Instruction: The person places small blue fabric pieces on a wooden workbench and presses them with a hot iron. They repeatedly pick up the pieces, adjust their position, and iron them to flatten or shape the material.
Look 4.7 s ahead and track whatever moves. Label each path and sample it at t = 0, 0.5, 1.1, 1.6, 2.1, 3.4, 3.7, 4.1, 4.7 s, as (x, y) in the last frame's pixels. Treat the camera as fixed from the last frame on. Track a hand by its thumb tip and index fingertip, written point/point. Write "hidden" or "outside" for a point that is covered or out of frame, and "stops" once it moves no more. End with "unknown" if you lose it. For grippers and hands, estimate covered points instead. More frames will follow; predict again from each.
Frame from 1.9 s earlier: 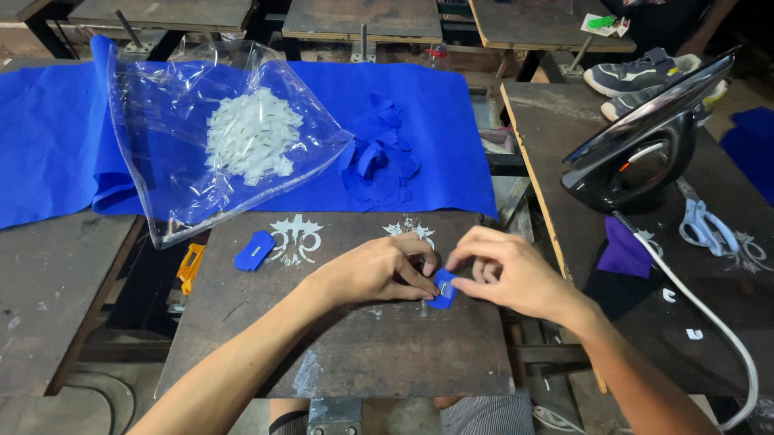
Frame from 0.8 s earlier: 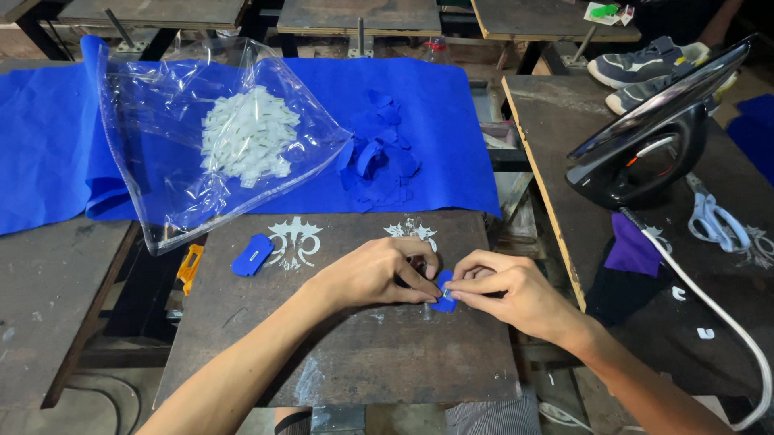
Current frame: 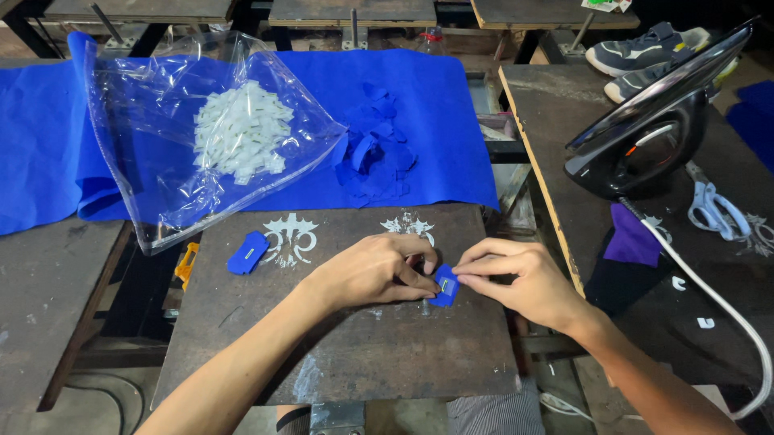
black and chrome clothes iron: (649, 123) (649, 123) (649, 125) (738, 133) (577, 289) (542, 296) stops
right hand: (462, 277)/(450, 274) (575, 206)/(563, 200) (674, 128)/(677, 136) outside (582, 273)/(558, 244) (525, 288)/(511, 252) stops

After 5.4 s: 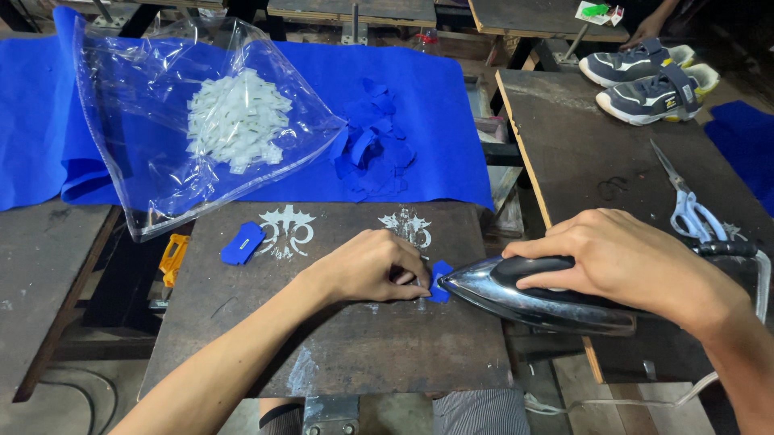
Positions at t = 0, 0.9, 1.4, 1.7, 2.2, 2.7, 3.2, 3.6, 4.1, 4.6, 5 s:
black and chrome clothes iron: (544, 294) (539, 291) (546, 293) (546, 296) (551, 296) (544, 295) (544, 293) (546, 296) (628, 223) (642, 162) (657, 183)
left hand: (424, 292)/(425, 290) (425, 298)/(426, 293) (426, 299)/(439, 271) (424, 298)/(438, 266) (424, 297)/(438, 266) (424, 297)/(438, 267) (424, 297)/(439, 267) (425, 297)/(439, 268) (427, 299)/(440, 267) (433, 303)/(439, 280) (434, 298)/(438, 286)
right hand: (524, 288)/(507, 254) (521, 286)/(504, 253) (527, 285)/(512, 253) (527, 289)/(511, 254) (529, 291)/(513, 256) (529, 292)/(510, 255) (525, 291)/(510, 254) (528, 292)/(514, 256) (620, 189)/(628, 155) (675, 153)/(687, 176) (691, 190)/(688, 209)

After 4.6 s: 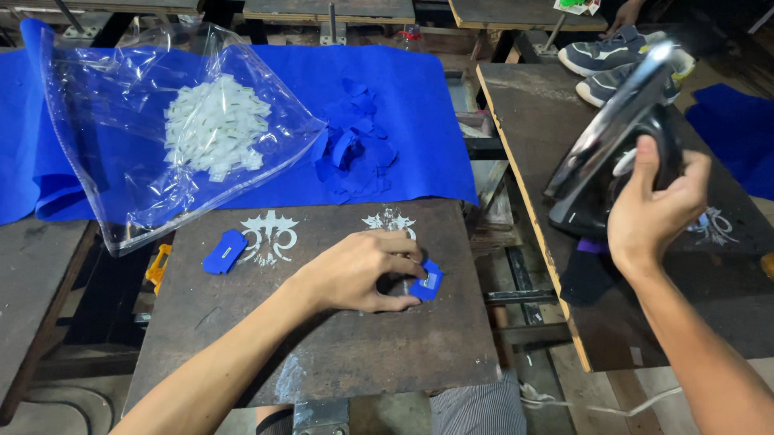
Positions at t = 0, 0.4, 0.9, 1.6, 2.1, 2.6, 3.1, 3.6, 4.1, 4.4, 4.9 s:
black and chrome clothes iron: (617, 151) (632, 171) stops
small blue fabric piece: (426, 280) (426, 279) (427, 280) (422, 251) (426, 240) (424, 234) (423, 239) (423, 242) (422, 247) stops
small translucent transfer label: (428, 280) (429, 281) (428, 279) (422, 252) (427, 240) (424, 236) (425, 236) (424, 239) (424, 241) stops
left hand: (417, 302)/(422, 279) (418, 297)/(422, 284) (414, 289)/(422, 282) (413, 268)/(416, 241) (413, 249)/(420, 236) (413, 251)/(419, 238) (417, 248)/(423, 242) (418, 251)/(422, 247) stops
right hand: (650, 140)/(663, 162) (666, 176)/(665, 195) (668, 196)/(709, 184) (433, 253)/(432, 216) (430, 253)/(432, 214) (425, 256)/(430, 219) (430, 255)/(431, 214) (430, 257)/(431, 216) (427, 260)/(426, 217) stops

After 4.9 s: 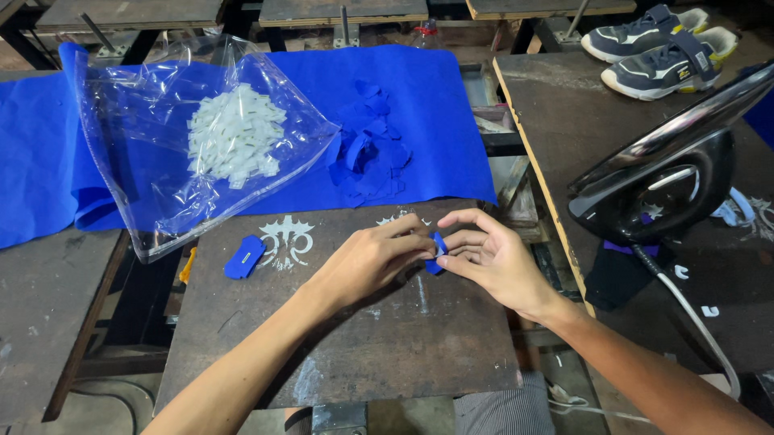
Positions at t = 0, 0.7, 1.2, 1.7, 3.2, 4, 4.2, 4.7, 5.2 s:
small blue fabric piece: (435, 253) (432, 255) (432, 252) (408, 238) (242, 251) (254, 249) stops
small blue fabric piece: hidden hidden hidden hidden hidden hidden hidden (369, 149) (372, 173)
small translucent transfer label: (438, 248) (421, 247) hidden hidden hidden (410, 277) stops
left hand: (429, 252)/(430, 253) (428, 251)/(427, 249) (403, 223)/(403, 217) (394, 252)/(386, 240) (438, 287)/(432, 276) (371, 161)/(353, 152) (351, 151)/(348, 147) (373, 150)/(362, 145) (361, 159)/(358, 150)
right hand: (441, 265)/(439, 220) (439, 265)/(439, 222) (438, 264)/(442, 228) (415, 249)/(412, 235) (247, 238)/(250, 234) (413, 150)/(411, 147) (409, 176)/(407, 172) (381, 154)/(379, 145) (373, 166)/(376, 153)

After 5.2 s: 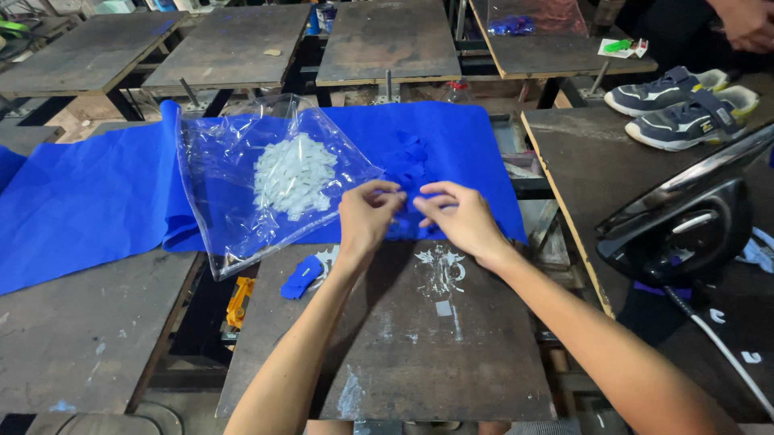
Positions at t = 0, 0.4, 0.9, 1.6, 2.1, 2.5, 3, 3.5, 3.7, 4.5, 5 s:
small blue fabric piece: (414, 210) (443, 235) (445, 241) (447, 240) (451, 248) (457, 275) (453, 316) (453, 300) stops
small translucent transfer label: hidden hidden hidden hidden (416, 231) (445, 251) (442, 279) (441, 280) (444, 283) (458, 287) (456, 282)
left hand: (405, 197)/(402, 189) (325, 200)/(328, 204) (302, 189)/(309, 194) (308, 189)/(311, 200) (412, 239)/(414, 226) (444, 254)/(451, 243) (441, 270)/(449, 265) (437, 274)/(443, 271) (440, 280)/(450, 276) (450, 289)/(457, 275) (452, 276)/(455, 249)
right hand: (415, 203)/(417, 193) (447, 231)/(447, 221) (455, 239)/(449, 229) (457, 240)/(451, 230) (460, 243)/(452, 234) (463, 270)/(455, 259) (454, 308)/(445, 302) (453, 290)/(449, 270) (467, 269)/(459, 258) (471, 289)/(462, 276) (465, 278)/(462, 249)

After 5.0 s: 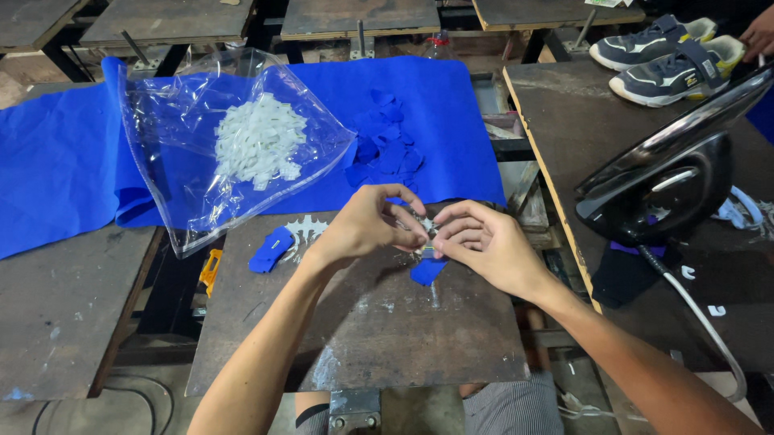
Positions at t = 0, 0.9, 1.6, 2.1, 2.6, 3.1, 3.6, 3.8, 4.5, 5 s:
black and chrome clothes iron: (665, 174) (665, 174) (665, 174) (665, 174) (665, 174) (665, 174) (665, 174) (665, 174) (664, 179) (619, 203)
small translucent transfer label: (428, 250) (429, 269) stops
left hand: (424, 244)/(427, 216) (412, 279)/(416, 265) (415, 274)/(421, 260) (420, 275)/(428, 265) (418, 261)/(421, 251) (413, 265)/(414, 253) (415, 268)/(414, 251) (417, 270)/(411, 251) (417, 269)/(421, 256) (415, 267)/(420, 258)
right hand: (438, 246)/(434, 216) (435, 269)/(430, 261) (431, 269)/(429, 265) (434, 274)/(429, 265) (436, 275)/(431, 269) (436, 275)/(429, 268) (499, 231)/(489, 225) (732, 163)/(755, 197) (700, 162)/(717, 174) (599, 181)/(628, 159)

